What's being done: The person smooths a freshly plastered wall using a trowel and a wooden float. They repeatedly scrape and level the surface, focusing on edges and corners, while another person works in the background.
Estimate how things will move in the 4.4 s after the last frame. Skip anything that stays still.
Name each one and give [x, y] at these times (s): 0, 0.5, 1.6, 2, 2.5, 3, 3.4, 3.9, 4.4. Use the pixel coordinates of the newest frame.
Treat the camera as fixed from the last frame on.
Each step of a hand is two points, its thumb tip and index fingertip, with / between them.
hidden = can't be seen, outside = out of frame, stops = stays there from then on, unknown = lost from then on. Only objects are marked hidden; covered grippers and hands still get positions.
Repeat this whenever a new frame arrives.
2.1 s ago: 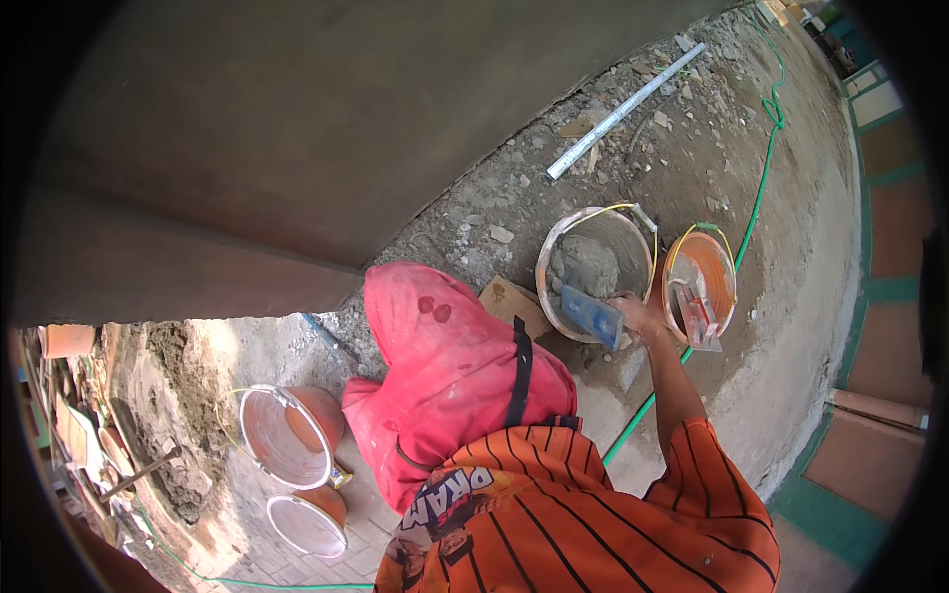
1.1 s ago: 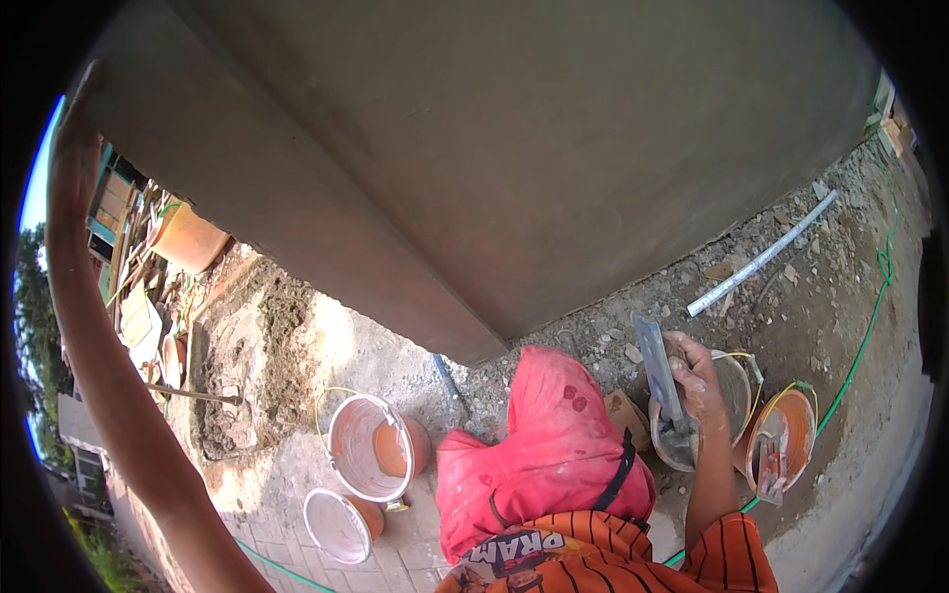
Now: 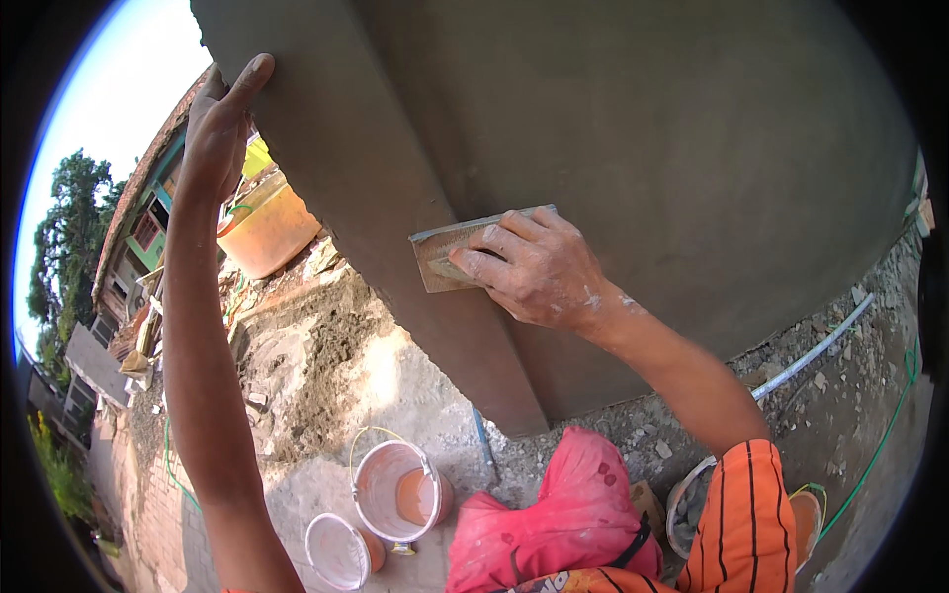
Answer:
wooden float with blue face: [482, 249] [484, 271] [825, 417] [769, 549] [766, 491] [740, 381] [514, 250] [435, 139] [406, 161]
right hand: [492, 281]/[468, 265] [491, 291]/[478, 285] [827, 423]/[836, 410] [763, 551]/[771, 550] [772, 509]/[784, 506] [752, 391]/[746, 363] [525, 266]/[519, 224] [428, 122]/[430, 98] [446, 174]/[400, 160]

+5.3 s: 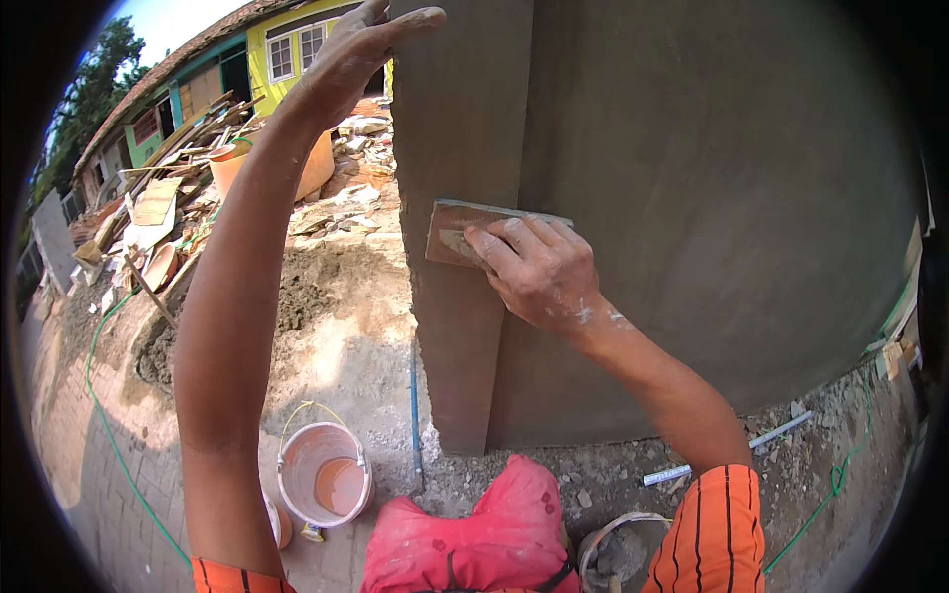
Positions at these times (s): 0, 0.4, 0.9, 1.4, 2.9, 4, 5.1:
wooden float with blue face: [492, 240] [518, 305] [541, 176] [508, 99] [538, 274] [512, 318] outside
left hand: [451, 16]/outside [464, 22]/outside [466, 23]/outside [461, 25]/outside [453, 55]/[430, 12] [448, 53]/[427, 16] [382, 42]/[416, 37]
right hand: [497, 258]/[477, 233] [519, 325]/[537, 291] [548, 161]/[551, 136] [523, 148]/[521, 108] [547, 275]/[550, 245] [517, 325]/[520, 302] outside

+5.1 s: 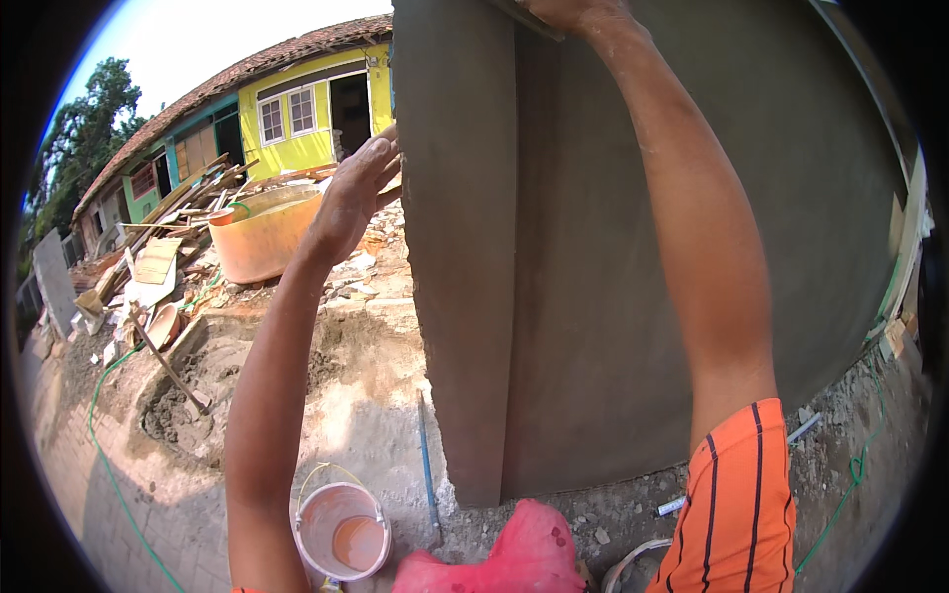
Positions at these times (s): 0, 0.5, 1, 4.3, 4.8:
wooden float with blue face: [531, 15] [490, 411] [512, 335] [567, 512] [478, 520]
left hand: [377, 137]/[403, 126] [433, 175]/[404, 135] [439, 188]/[411, 140] [414, 426]/[398, 389] [450, 561]/[446, 535]
right hand: [494, 3]/outside [495, 420]/[501, 395] [517, 330]/[518, 308] [568, 506]/[569, 508] [482, 521]/[484, 521]

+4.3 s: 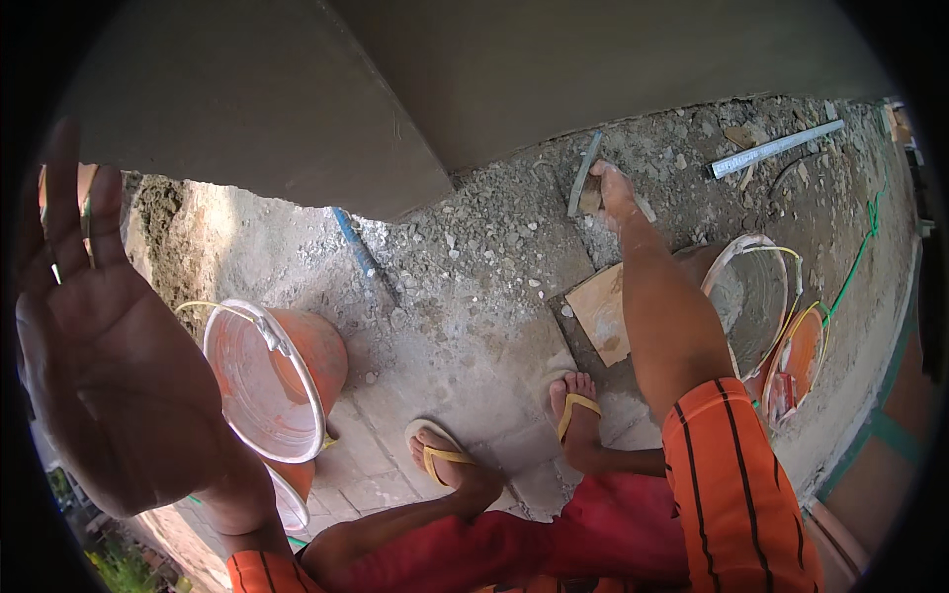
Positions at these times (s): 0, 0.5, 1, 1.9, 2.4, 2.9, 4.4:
wooden float with blue face: [587, 178] [449, 231] [334, 214] [415, 216] [214, 251] [273, 206] [364, 135]
right hand: [588, 168]/[588, 170] [455, 232]/[459, 227] [321, 237]/[350, 214] [421, 217]/[434, 208] [213, 286]/[240, 236] [255, 236]/[294, 199] [340, 145]/[393, 131]

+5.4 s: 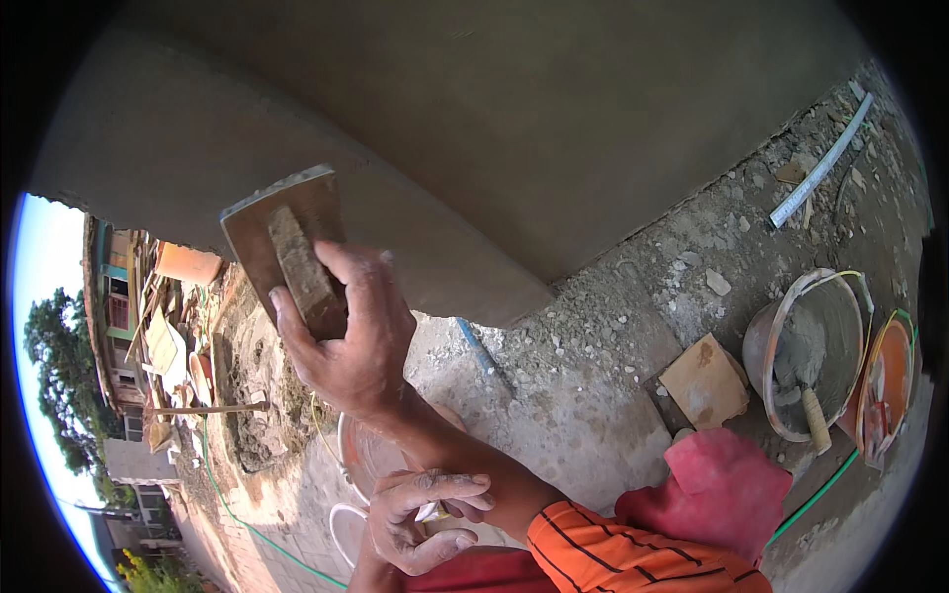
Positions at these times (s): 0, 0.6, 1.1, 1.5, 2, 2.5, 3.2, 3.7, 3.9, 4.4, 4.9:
wooden float with blue face: [292, 255] [345, 252] [157, 253] [89, 127] [65, 245] [859, 203] [872, 407] [902, 366] [882, 294] [591, 327] [566, 283]
left hand: [470, 531]/[480, 480] [472, 545]/[483, 504] [455, 559]/[470, 528] [442, 562]/[456, 535] [477, 561]/[489, 539] [542, 561]/[555, 549] [577, 510]/[609, 468] [600, 503]/[626, 457] [593, 515]/[627, 465] [558, 571]/[582, 512] [563, 588]/[580, 535]
right hand: [288, 292]/[318, 244] [324, 273]/[372, 239] [170, 299]/[179, 221] [95, 175]/[98, 121] [91, 272]/[68, 221] [860, 200]/[858, 157] [868, 373]/[870, 373] [906, 356]/[902, 344] [899, 306]/[890, 268] [603, 335]/[597, 314] [575, 287]/[566, 270]

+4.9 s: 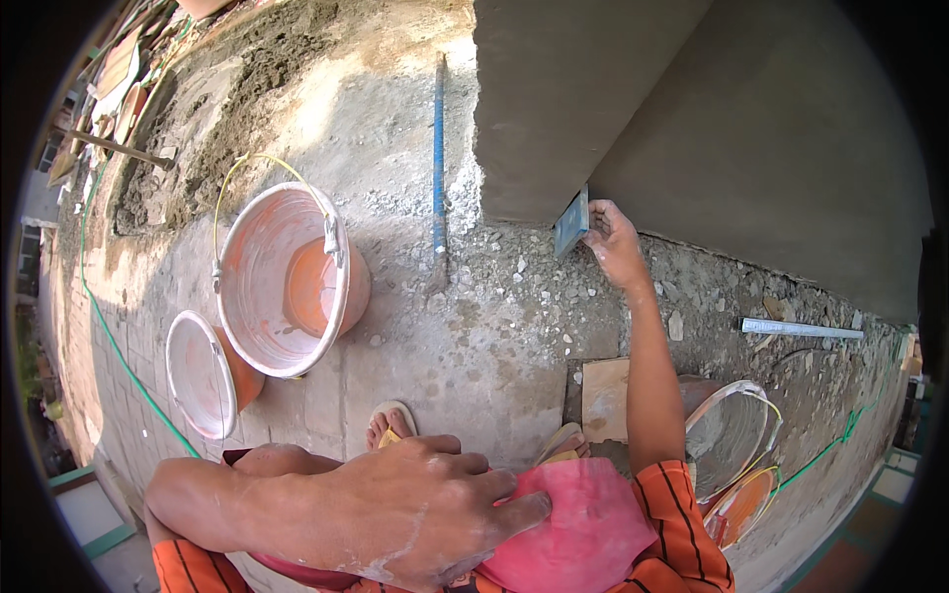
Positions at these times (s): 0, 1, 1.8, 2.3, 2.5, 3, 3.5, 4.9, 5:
wooden float with blue face: [572, 222] [590, 263] [592, 207] [737, 96] [720, 132] [622, 136] hidden [603, 54] [571, 186]
left hand: [487, 559]/[529, 502] [484, 534]/[528, 488] [490, 534]/[545, 484] [489, 521]/[560, 471] [482, 522]/[552, 471] [484, 520]/[547, 467] [492, 521]/[559, 469] [481, 492]/[548, 438] [475, 501]/[544, 444]
right hand: [578, 233]/[581, 212] [604, 256]/[595, 237] [610, 196]/[598, 182] [782, 87]/[728, 43] [742, 151]/[726, 105] [633, 149]/[639, 118] unknown

